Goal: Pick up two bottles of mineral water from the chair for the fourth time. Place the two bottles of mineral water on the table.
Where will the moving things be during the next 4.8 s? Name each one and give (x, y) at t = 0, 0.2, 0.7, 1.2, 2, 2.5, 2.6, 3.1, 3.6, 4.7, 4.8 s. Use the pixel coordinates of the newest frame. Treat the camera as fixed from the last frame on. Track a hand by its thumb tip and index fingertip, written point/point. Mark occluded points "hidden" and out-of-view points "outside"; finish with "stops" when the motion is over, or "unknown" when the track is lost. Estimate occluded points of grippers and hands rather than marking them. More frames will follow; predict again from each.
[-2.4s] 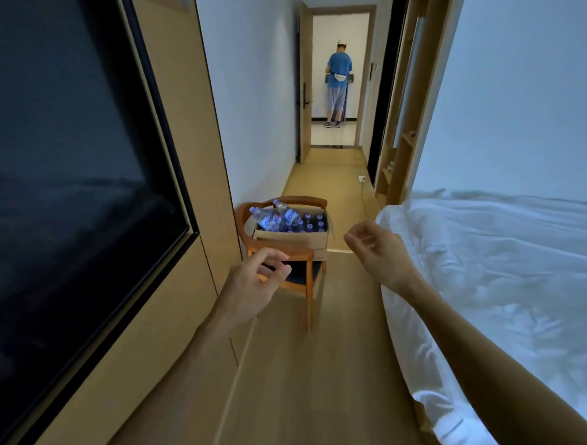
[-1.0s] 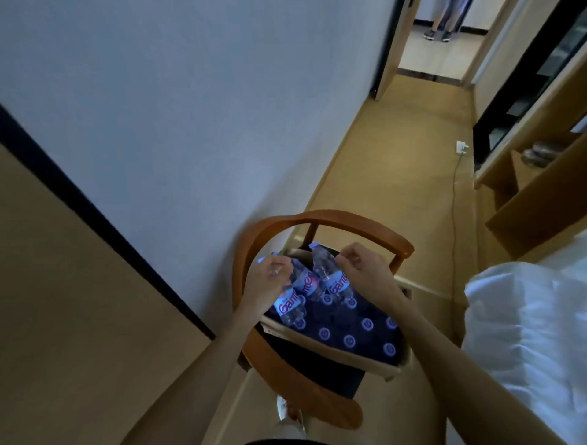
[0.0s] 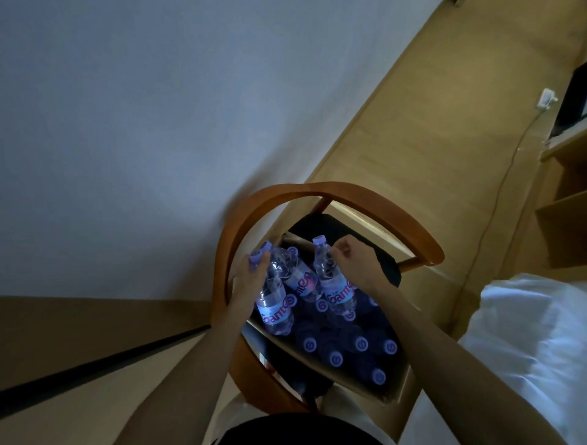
clear water bottle with purple cap: (272, 302) (273, 301) (274, 297) (276, 286) outside outside hidden hidden hidden hidden hidden
clear water bottle with purple cap: (334, 278) (334, 278) (331, 279) (334, 267) (323, 324) outside outside hidden hidden hidden hidden
left hand: (267, 251)/(267, 257) (270, 263)/(274, 267) (251, 233)/(266, 248) (240, 211)/(267, 233) outside unknown
right hand: (331, 248)/(332, 249) (319, 256)/(330, 248) (313, 279)/(330, 258) (313, 272)/(316, 242) (286, 352)/(295, 324) outside outside unknown

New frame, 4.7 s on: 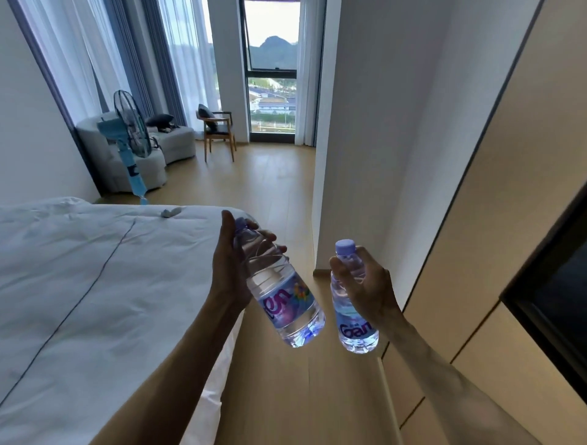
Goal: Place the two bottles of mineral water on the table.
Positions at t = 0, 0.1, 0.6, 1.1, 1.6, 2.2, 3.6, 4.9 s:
clear water bottle with purple cap: (279, 287) (279, 255) (285, 184) (277, 151) (258, 127) (256, 115) (285, 98) (313, 95)
clear water bottle with purple cap: (353, 299) (344, 270) (322, 193) (305, 155) (280, 134) (272, 117) (296, 101) (320, 98)
left hand: (247, 217)/(271, 230) (241, 187)/(270, 205) (260, 143)/(278, 151) (256, 119)/(268, 127) (242, 103)/(251, 110) (245, 95)/(251, 102) (281, 85)/(284, 90) (316, 88)/(317, 92)
right hand: (335, 262)/(338, 254) (329, 237)/(333, 231) (310, 170)/(313, 173) (296, 138)/(297, 142) (274, 121)/(276, 124) (268, 106)/(270, 113) (295, 94)/(296, 96) (322, 93)/(323, 96)

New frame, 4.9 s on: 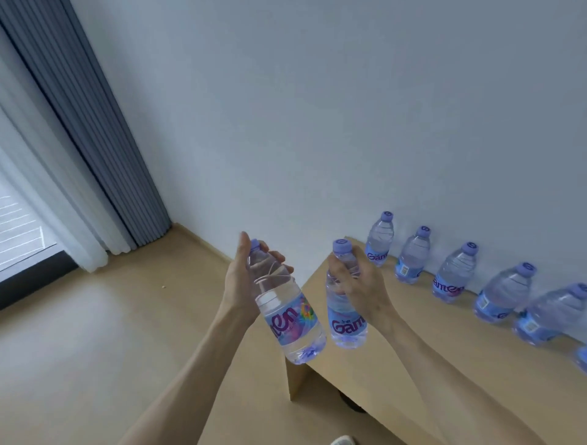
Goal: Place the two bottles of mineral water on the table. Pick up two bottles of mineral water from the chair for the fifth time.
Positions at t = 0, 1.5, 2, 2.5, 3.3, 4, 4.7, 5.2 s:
clear water bottle with purple cap: (286, 306) (376, 246) (372, 248) (370, 241) hidden hidden hidden hidden
clear water bottle with purple cap: (346, 296) (411, 268) (405, 267) (406, 263) hidden hidden hidden hidden
left hand: (249, 232)/(270, 255) (392, 240)/(391, 240) (383, 249)/(385, 240) (381, 227)/(386, 218) outside unknown
right hand: (331, 257)/(333, 262) (404, 250)/(418, 251) (398, 251)/(411, 249) (402, 252)/(424, 248) outside unknown

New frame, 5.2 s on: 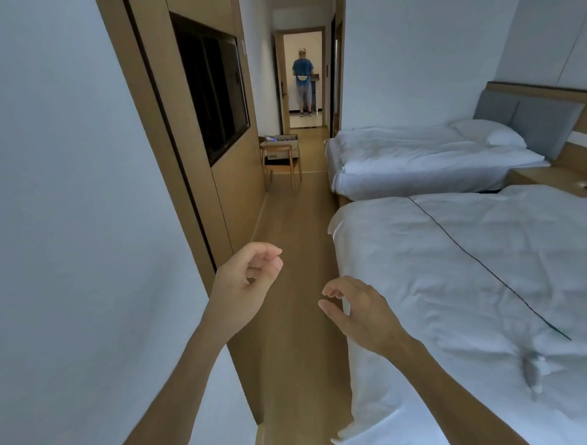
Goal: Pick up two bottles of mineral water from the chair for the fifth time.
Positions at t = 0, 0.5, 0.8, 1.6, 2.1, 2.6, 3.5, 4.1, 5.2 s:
left hand: (279, 260)/(283, 254) (291, 178)/(293, 174) (289, 150)/(290, 148) (303, 119)/(303, 117) (291, 114)/(292, 111) (291, 108)/(291, 107) (286, 106)/(286, 105) (281, 108)/(281, 107) (269, 128)/(269, 130)
right hand: (322, 302)/(325, 296) (312, 213)/(314, 212) (305, 179)/(306, 181) (313, 141)/(313, 141) (301, 129)/(302, 130) (300, 122)/(301, 123) (294, 116)/(295, 117) (289, 118)/(290, 118) (282, 132)/(282, 132)

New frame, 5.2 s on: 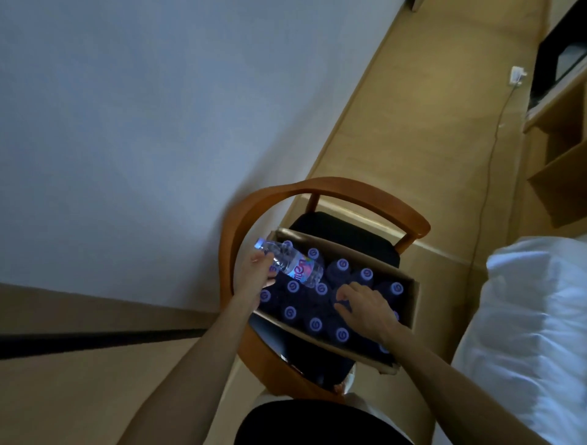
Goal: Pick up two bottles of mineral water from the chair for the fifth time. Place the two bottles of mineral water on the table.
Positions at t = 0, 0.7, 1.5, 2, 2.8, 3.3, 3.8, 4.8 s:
clear water bottle with purple cap: (293, 262) (294, 261) (304, 260) (294, 252) (314, 226) (371, 214) (484, 294) hidden
clear water bottle with purple cap: hidden (343, 292) (343, 292) (342, 296) (361, 294) (415, 301) (506, 443) hidden
left hand: (273, 255)/(275, 255) (274, 234)/(274, 244) (292, 235)/(290, 239) (260, 228)/(262, 236) (265, 213)/(266, 226) (316, 182)/(315, 203) (454, 230)/(447, 251) unknown
right hand: (335, 303)/(337, 298) (342, 297)/(345, 294) (352, 297)/(356, 294) (339, 299)/(344, 275) (357, 286)/(363, 282) (418, 269)/(432, 272) (562, 407)/(578, 429) unknown

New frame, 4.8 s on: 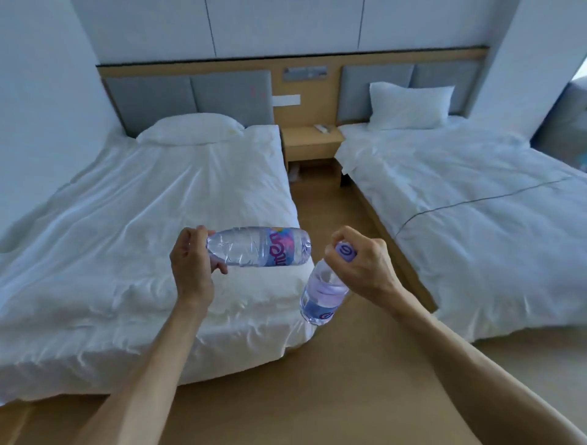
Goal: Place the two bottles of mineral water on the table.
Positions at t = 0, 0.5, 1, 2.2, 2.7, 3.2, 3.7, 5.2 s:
clear water bottle with purple cap: (258, 248) (446, 208) outside outside outside outside outside outside
clear water bottle with purple cap: (327, 286) (515, 257) outside outside outside outside outside outside
left hand: (208, 235)/(214, 241) (408, 183)/(412, 191) (562, 159)/(568, 162) outside outside outside outside outside
right hand: (331, 249)/(336, 250) (532, 227)/(539, 232) outside outside outside outside outside outside

